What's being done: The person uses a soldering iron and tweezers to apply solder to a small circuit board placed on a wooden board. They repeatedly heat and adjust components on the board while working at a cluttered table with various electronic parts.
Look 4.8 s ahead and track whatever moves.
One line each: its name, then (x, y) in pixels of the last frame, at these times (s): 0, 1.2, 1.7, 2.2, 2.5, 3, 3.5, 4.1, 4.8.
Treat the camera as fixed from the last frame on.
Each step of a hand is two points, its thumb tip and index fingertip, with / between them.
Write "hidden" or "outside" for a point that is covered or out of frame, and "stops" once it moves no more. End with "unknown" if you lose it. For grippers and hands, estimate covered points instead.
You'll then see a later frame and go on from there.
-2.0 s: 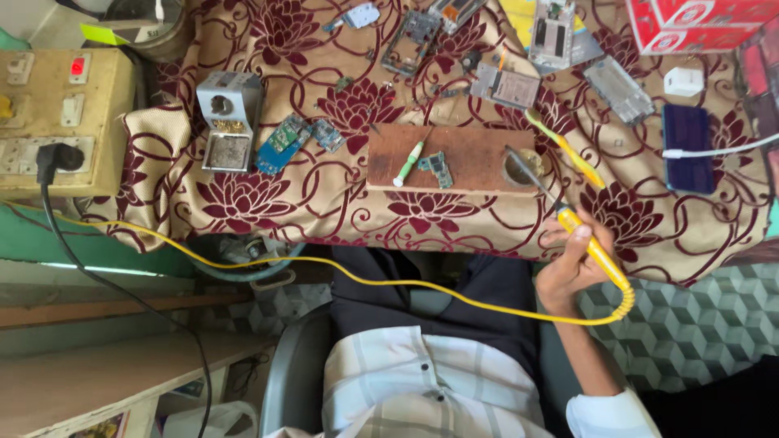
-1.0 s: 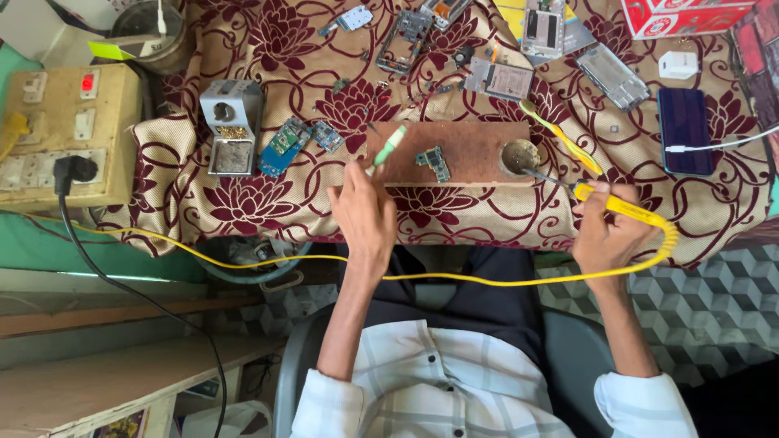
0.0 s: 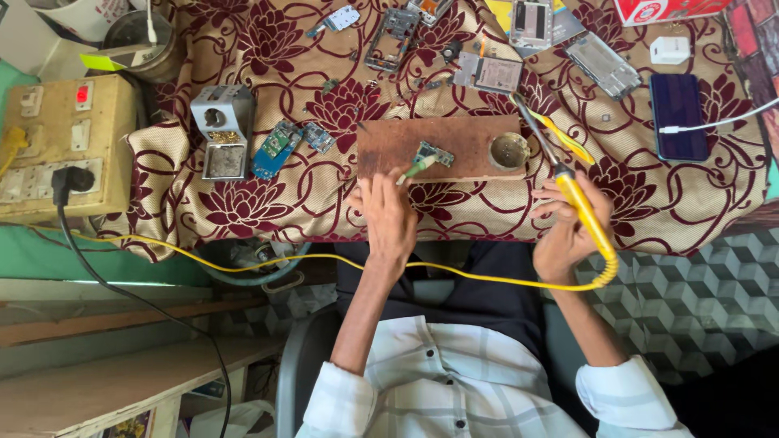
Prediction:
yellow soldering iron: (568, 186) (529, 206) (525, 202) (521, 204) (523, 197) (512, 188) (528, 185) (530, 193) (532, 195)
small green screwdriver: (417, 168) (404, 164) (405, 176) (409, 165) (376, 154) (381, 154) (379, 156) (371, 157) (380, 164)
left hand: (402, 191)/(405, 168) (378, 175)/(388, 163) (379, 189)/(388, 178) (387, 172)/(396, 163) (356, 154)/(364, 145) (358, 147)/(370, 143) (358, 160)/(368, 157) (345, 163)/(360, 158) (362, 167)/(371, 165)
right hand: (569, 204)/(581, 173) (533, 211)/(541, 193) (531, 218)/(538, 197) (521, 214)/(533, 196) (530, 206)/(532, 187) (523, 197)/(518, 176) (544, 188)/(531, 179) (552, 189)/(535, 187) (556, 192)/(539, 191)

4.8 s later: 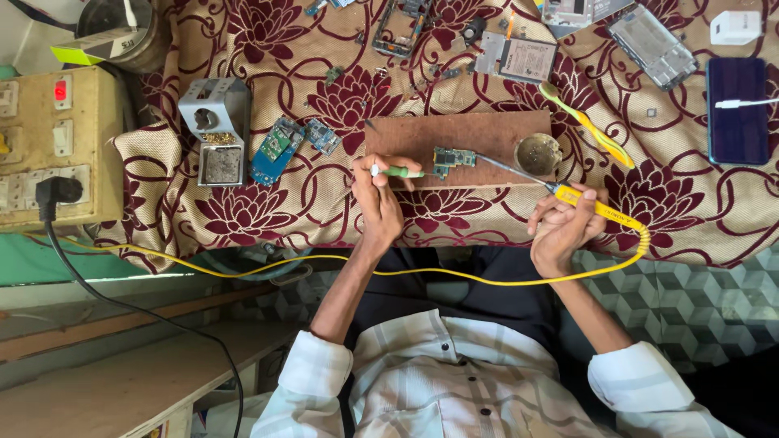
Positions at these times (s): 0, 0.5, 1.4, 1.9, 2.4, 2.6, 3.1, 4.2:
yellow soldering iron: (567, 195) (563, 195) (539, 188) (538, 188) (532, 189) (532, 188) (519, 184) (481, 108)
left hand: (379, 171)/(388, 165) (371, 172)/(380, 164) (391, 166)/(379, 159) (392, 166)/(378, 155) (392, 168)/(377, 154) (393, 168)/(377, 154) stops
right hand: (597, 194)/(575, 190) (591, 193)/(570, 188) (558, 190)/(543, 178) (554, 188)/(542, 180) (547, 190)/(535, 179) (547, 188)/(535, 181) (528, 182)/(527, 179) (472, 103)/(495, 96)

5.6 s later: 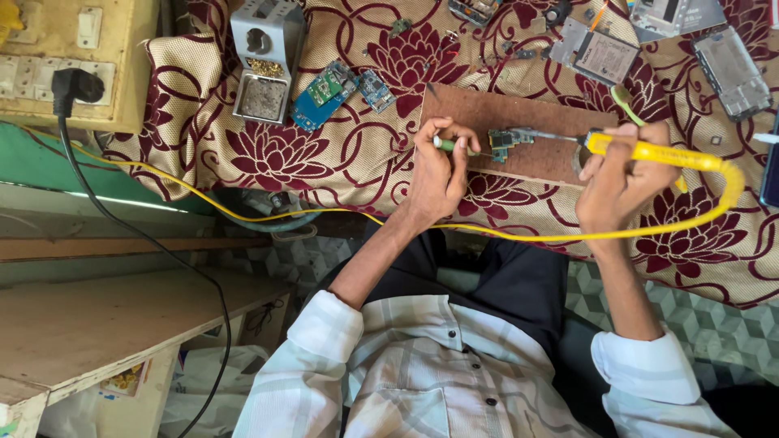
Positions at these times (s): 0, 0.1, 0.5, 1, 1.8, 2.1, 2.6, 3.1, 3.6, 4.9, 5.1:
yellow soldering iron: (605, 145) (616, 150) (602, 155) (595, 140) (566, 114) (567, 109) (583, 118) (579, 124) (634, 193) (648, 266) (640, 264)
small green screwdriver: (456, 147) (457, 146) (458, 146) (457, 146) (458, 146) (458, 145) (460, 144) (461, 142) (460, 146) (430, 147) (448, 169)
small L-shaped green circuit board: (509, 140) (509, 140) (509, 140) (509, 140) (509, 140) (509, 140) (509, 140) (509, 140) (509, 140) (498, 146) (491, 141)
left hand: (463, 140)/(449, 122) (462, 141)/(448, 123) (463, 139)/(449, 121) (463, 139)/(447, 119) (464, 140)/(449, 121) (463, 141)/(450, 123) (468, 138)/(454, 123) (466, 139)/(452, 128) (467, 139)/(474, 147) (428, 141)/(402, 130) (451, 164)/(435, 154)
right hand: (624, 128)/(612, 146) (640, 133)/(625, 146) (625, 136)/(610, 152) (613, 126)/(606, 150) (545, 108)/(564, 124) (544, 111)/(555, 121) (563, 111)/(570, 125) (568, 111)/(577, 138) (643, 196)/(643, 183) (658, 288)/(659, 267) (652, 283)/(652, 264)

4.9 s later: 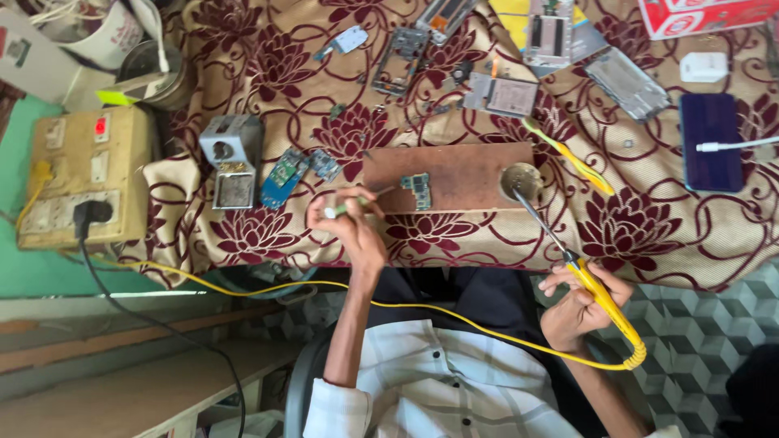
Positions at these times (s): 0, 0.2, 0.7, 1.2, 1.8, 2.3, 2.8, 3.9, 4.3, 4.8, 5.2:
yellow soldering iron: (579, 271) (575, 270) (576, 274) (574, 265) (572, 266) (571, 265) (600, 240) (590, 213) (505, 232) (498, 231) (499, 231)
small green screwdriver: (355, 203) (375, 218) (391, 191) (376, 194) (372, 196) (366, 193) (367, 200) (368, 204) (367, 199) (371, 202) (372, 206)
left hand: (348, 199)/(330, 194) (377, 213)/(361, 208) (397, 191)/(381, 184) (379, 193)/(365, 188) (373, 195)/(359, 175) (360, 189)/(340, 161) (365, 199)/(342, 171) (368, 201)/(346, 174) (367, 198)/(344, 171) (371, 203)/(347, 177) (372, 206)/(348, 182)
right hand: (589, 291)/(594, 269) (587, 287)/(590, 268) (580, 289)/(589, 270) (579, 285)/(587, 264) (577, 289)/(586, 265) (581, 281)/(585, 265) (614, 245)/(612, 241) (603, 200)/(603, 209) (508, 239)/(518, 225) (505, 240)/(506, 222) (503, 240)/(502, 222)

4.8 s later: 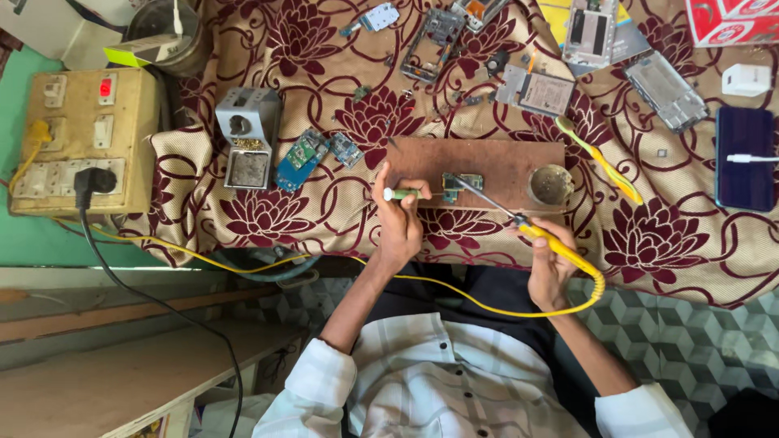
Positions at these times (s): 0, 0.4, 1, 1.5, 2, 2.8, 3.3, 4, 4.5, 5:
yellow soldering iron: (532, 232) (536, 233) (531, 233) (519, 207) (511, 175) (505, 167) (510, 181) (538, 202) (533, 199) (514, 188)
left hand: (408, 195)/(387, 166) (408, 198)/(387, 171) (410, 197)/(389, 172) (411, 200)/(392, 172) (412, 203)/(393, 171) (415, 201)/(397, 175) stops
right hand: (540, 242)/(540, 224) (540, 242)/(539, 223) (537, 239)/(534, 222) (520, 202)/(524, 200) (498, 167)/(509, 186) (494, 157)/(505, 180) (497, 172)/(510, 187) (547, 194)/(548, 198) (538, 186)/(544, 202) (508, 178)/(521, 190)

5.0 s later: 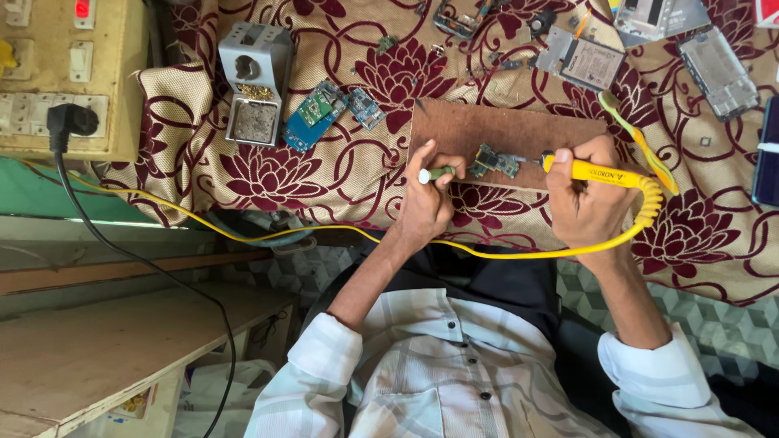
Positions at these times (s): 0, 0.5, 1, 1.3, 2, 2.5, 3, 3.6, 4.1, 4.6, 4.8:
yellow soldering iron: (566, 167) (576, 181) (575, 187) (570, 186) (562, 151) (580, 179) (587, 218) (581, 227) (574, 261) (640, 246) (659, 242)
small green screwdriver: (441, 172) (440, 170) (440, 172) (440, 172) (440, 173) (431, 174) (439, 143) (446, 153) (480, 114) (463, 153) (456, 147)
small L-shaped green circuit board: (494, 162) (494, 162) (494, 162) (494, 162) (494, 162) (494, 162) (498, 156) (495, 160) (517, 154) (519, 152) (513, 154)
left hand: (442, 175)/(432, 142) (439, 179)/(430, 142) (440, 174)/(430, 144) (439, 174)/(429, 144) (440, 175)/(430, 146) (434, 175)/(422, 149) (434, 137)/(432, 111) (442, 155)/(445, 126) (472, 119)/(490, 90) (465, 150)/(468, 127) (454, 144)/(454, 119)
right hand: (561, 156)/(573, 169) (584, 168)/(588, 180) (587, 176)/(586, 183) (582, 175)/(581, 181) (547, 134)/(561, 156) (582, 169)/(589, 184) (594, 211)/(595, 224) (585, 222)/(585, 226) (573, 269)/(585, 256) (634, 273)/(653, 245) (653, 262)/(670, 241)

